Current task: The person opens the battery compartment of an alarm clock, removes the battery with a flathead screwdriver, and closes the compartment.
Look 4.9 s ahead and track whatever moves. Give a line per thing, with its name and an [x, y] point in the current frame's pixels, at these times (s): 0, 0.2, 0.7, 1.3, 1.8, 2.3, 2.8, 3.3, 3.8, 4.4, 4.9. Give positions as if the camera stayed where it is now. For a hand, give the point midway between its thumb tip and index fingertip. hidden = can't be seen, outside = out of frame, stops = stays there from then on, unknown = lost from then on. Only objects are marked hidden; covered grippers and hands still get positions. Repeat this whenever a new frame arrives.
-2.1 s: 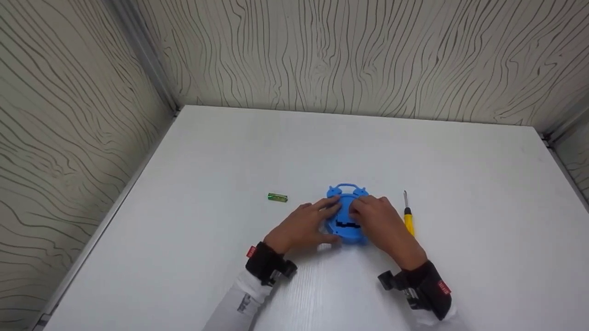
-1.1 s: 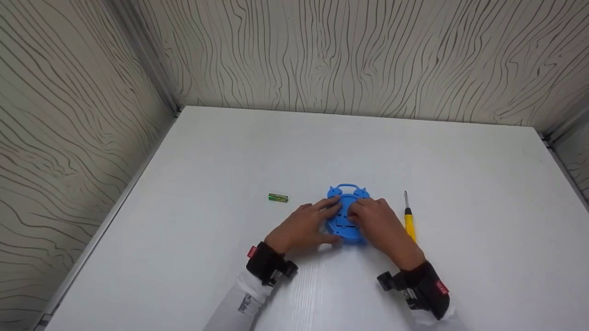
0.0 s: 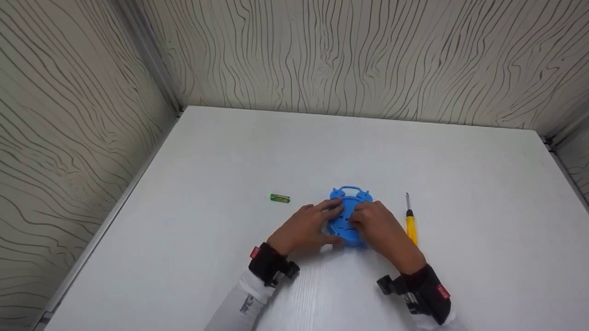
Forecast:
right hand: [356, 230] [357, 232] [354, 231] [353, 231] [353, 232] [352, 236] [356, 237] [357, 237] [363, 226] [368, 226] [367, 222]

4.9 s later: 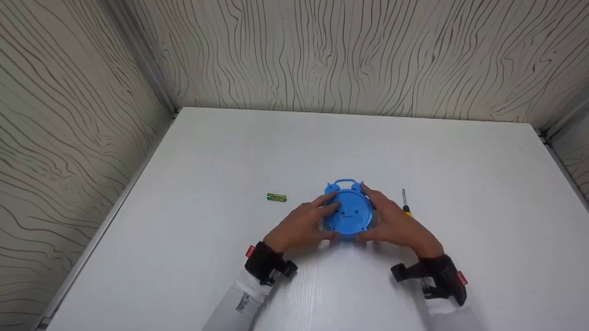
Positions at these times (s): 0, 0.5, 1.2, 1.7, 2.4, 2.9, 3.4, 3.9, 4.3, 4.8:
blue alarm clock: [348, 211] [347, 206] [347, 202] [343, 206] [342, 204] [339, 200] [338, 197] [343, 195] [344, 194] [346, 191]
blue battery cover: [350, 221] [349, 214] [347, 212] [341, 216] [338, 215] [335, 210] [331, 207] hidden hidden hidden
left hand: [347, 228] [348, 223] [348, 215] [351, 217] [349, 214] [348, 210] [348, 210] [350, 207] stops
right hand: [364, 218] [363, 215] [360, 212] [354, 216] [353, 215] [361, 211] [357, 213] [354, 212] [354, 209] [357, 204]

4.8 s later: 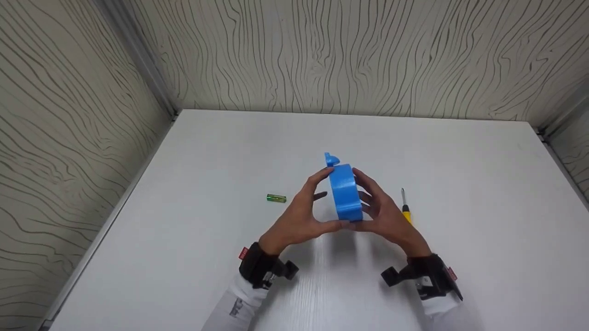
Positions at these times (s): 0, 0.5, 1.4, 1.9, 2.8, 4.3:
blue alarm clock: [345, 191] [352, 188] [347, 195] [348, 196] [348, 202] [347, 212]
left hand: [348, 204] [342, 198] [350, 208] [347, 207] [343, 215] [344, 224]
right hand: [356, 204] [368, 198] [361, 205] [361, 206] [362, 213] [357, 221]

